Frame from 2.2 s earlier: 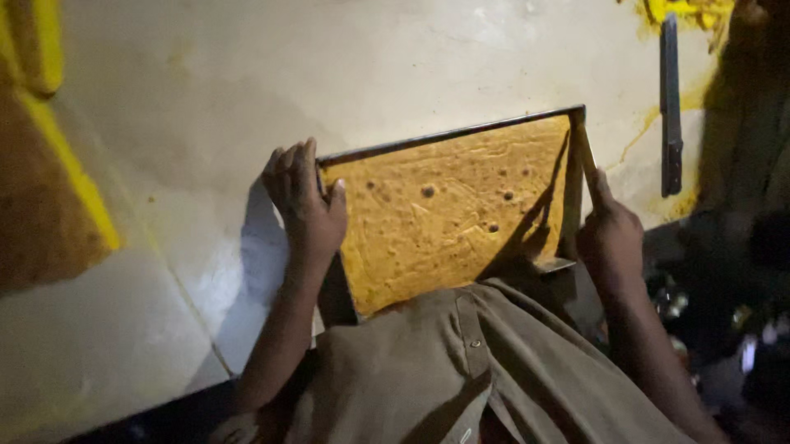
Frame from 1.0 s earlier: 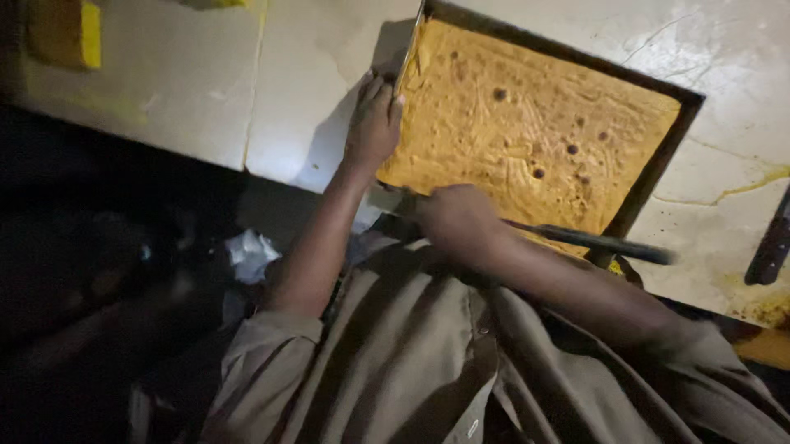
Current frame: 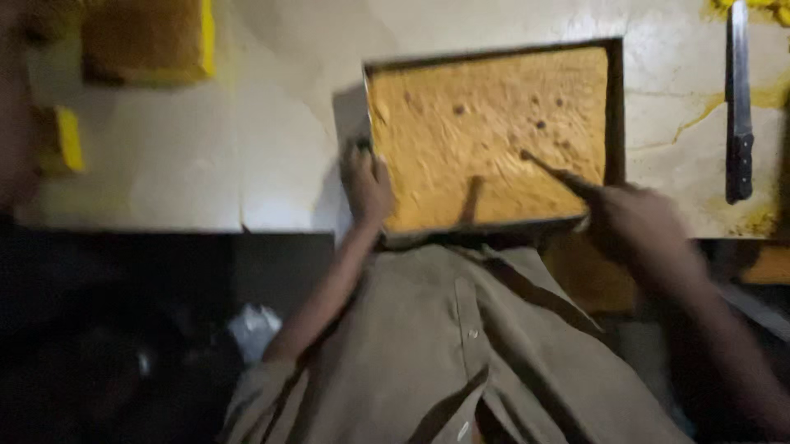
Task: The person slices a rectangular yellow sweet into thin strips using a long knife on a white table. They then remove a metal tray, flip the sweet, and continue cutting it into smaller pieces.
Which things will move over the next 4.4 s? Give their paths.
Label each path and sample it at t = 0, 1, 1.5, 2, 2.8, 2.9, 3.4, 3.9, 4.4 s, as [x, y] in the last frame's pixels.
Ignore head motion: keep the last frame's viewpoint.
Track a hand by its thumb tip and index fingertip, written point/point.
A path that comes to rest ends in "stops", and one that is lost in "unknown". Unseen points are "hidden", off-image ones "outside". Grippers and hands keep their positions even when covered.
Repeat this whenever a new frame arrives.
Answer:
rectangular metal baking tray: [494, 139] [500, 138] [489, 140] [463, 144] [559, 92] [542, 116] [512, 98] [458, 117] [459, 124]
rectangular yellow cake slab: [489, 141] [480, 133] [485, 138] [469, 146] [580, 70] [556, 106] hidden hidden hidden
left hand: [380, 152]/[371, 153] [389, 75]/[392, 73] [382, 65]/[381, 60] [354, 148]/[337, 130] [420, 52]/[437, 60] [402, 79]/[420, 87] [285, 49]/[328, 39] [340, 111]/[332, 90] [339, 105]/[344, 123]
right hand: [580, 214]/[580, 210] [389, 247]/[391, 221] [566, 176]/[575, 150] [610, 126]/[610, 113] [701, 87]/[681, 85] [667, 101]/[642, 106] [777, 76]/[697, 55] [582, 121]/[580, 120] [580, 118]/[572, 160]

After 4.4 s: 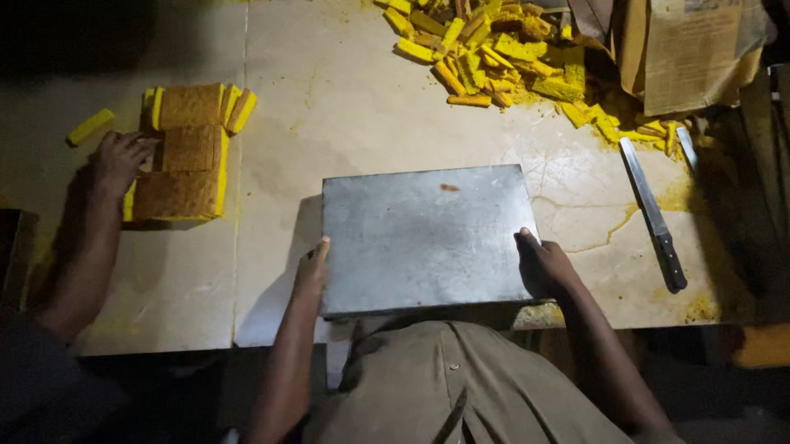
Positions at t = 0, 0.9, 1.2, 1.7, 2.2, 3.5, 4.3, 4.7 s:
rectangular metal baking tray: [427, 241] [428, 171] [459, 193] outside outside hidden hidden hidden
rectangular yellow cake slab: hidden [436, 273] [436, 273] [436, 273] [436, 273] [420, 242] [419, 235] [419, 235]
brown printed paper liner: hidden [437, 271] [437, 271] [437, 271] [437, 271] [424, 245] [426, 238] [413, 232]
left hand: [325, 232]/[331, 245] [319, 220]/[308, 188] [323, 213]/[328, 183] [462, 223]/[464, 198] [495, 263]/[495, 246] [340, 225]/[329, 208] [356, 232]/[350, 231] [474, 280]/[469, 275]
right hand: [524, 231]/[527, 264] [543, 215]/[549, 184] [563, 238]/[584, 200] outside outside [520, 202]/[539, 205] [503, 220]/[518, 199] [480, 294]/[474, 284]

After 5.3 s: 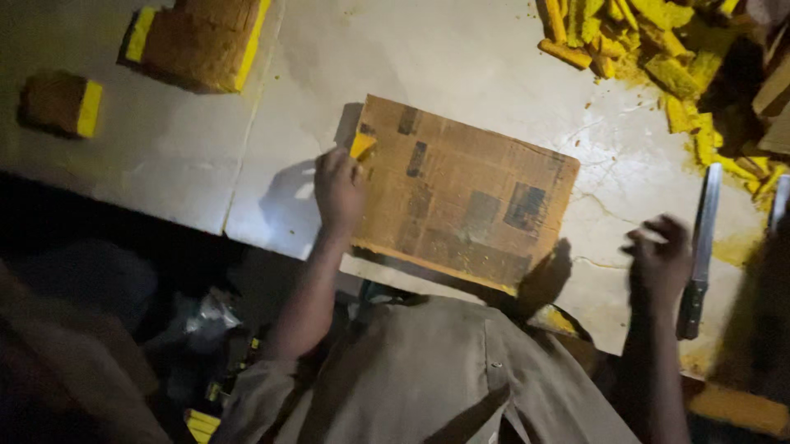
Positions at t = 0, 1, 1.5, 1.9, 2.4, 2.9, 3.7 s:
brown printed paper liner: [463, 195] [517, 242] [474, 157] [469, 164] [495, 169] [612, 164] hidden
left hand: [359, 169]/[353, 162] [566, 324]/[578, 313] [420, 224]/[417, 215] [363, 134]/[354, 134] [427, 98]/[428, 103] [484, 132]/[479, 129] [462, 151]/[458, 132]
right hand: [637, 234]/[659, 218] [545, 281]/[544, 262] [728, 193]/[754, 178] [542, 199]/[551, 184] [461, 194]/[477, 167] [684, 144]/[687, 144] [587, 181]/[610, 161]

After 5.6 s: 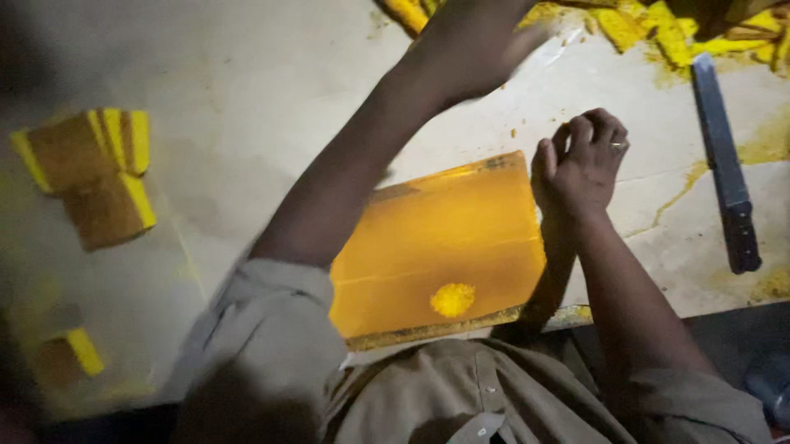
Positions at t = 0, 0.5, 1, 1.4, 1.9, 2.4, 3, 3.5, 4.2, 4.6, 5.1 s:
left hand: [543, 37]/[537, 4] [400, 177]/[398, 177] [382, 167]/[382, 160] [393, 187]/[388, 180] [349, 178]/[359, 153] [372, 188]/[371, 185] [182, 153]/[178, 131] [343, 186]/[343, 187] [286, 209]/[280, 193] [290, 199]/[288, 191] [287, 201]/[287, 193]
right hand: [545, 145]/[565, 137] [548, 145]/[568, 131] [553, 145]/[572, 132] [554, 143]/[573, 131] [554, 143]/[573, 134] [554, 146]/[572, 135] [559, 150]/[571, 141] [561, 152]/[572, 141] [568, 151]/[580, 141] [568, 151]/[578, 141] [558, 149]/[570, 138]

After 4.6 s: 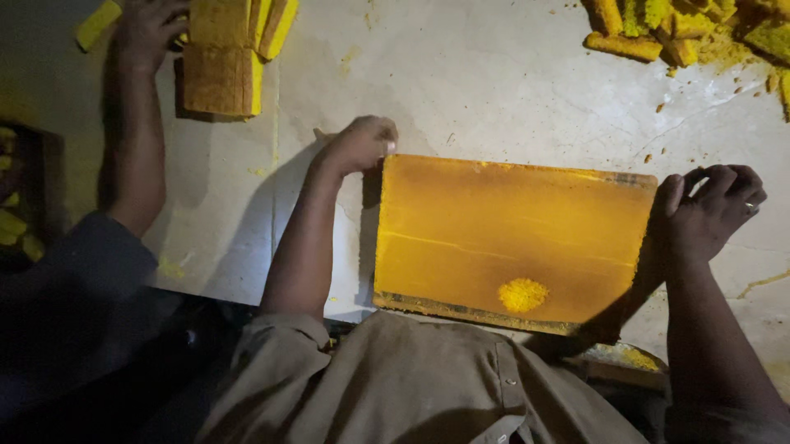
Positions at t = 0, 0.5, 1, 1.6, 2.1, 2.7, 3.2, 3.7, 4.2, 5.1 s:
left hand: [392, 144]/[392, 136] [390, 144]/[391, 137] [395, 104]/[401, 95] [373, 108]/[377, 107] outside [475, 211]/[478, 192] [442, 235]/[446, 215] [479, 283]/[480, 274] [508, 313]/[511, 310] [143, 254]/[139, 246]
right hand: [681, 199]/[698, 193] [672, 193]/[691, 187] [665, 182]/[690, 176] [649, 189]/[674, 182] [617, 184]/[613, 170] [646, 226]/[647, 207] outside [616, 325]/[625, 320] [574, 357]/[578, 352] [556, 320]/[558, 309]

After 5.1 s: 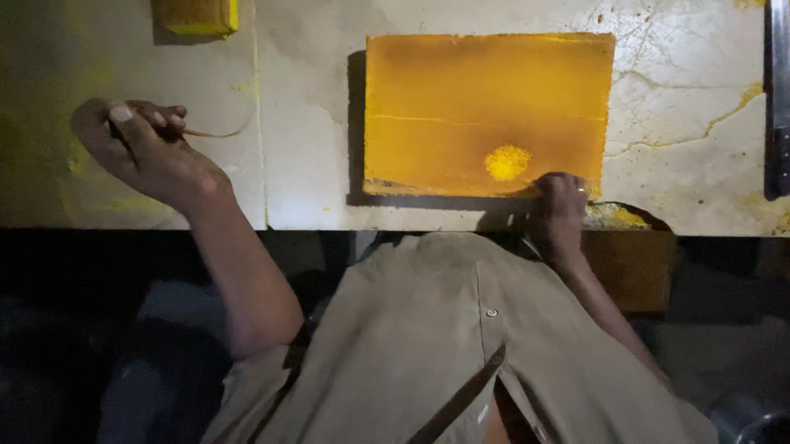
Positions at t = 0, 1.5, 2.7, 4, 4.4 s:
rectangular yellow cake slab: [488, 116] [488, 116] [488, 116] [475, 114] [490, 148]
left hand: [136, 104]/[131, 103] [432, 208]/[426, 199] [422, 231]/[429, 220] [370, 188]/[344, 168] [361, 110]/[365, 148]
right hand: [543, 197]/[543, 182] outside [434, 245]/[426, 231] [596, 158]/[579, 175] [603, 10]/outside

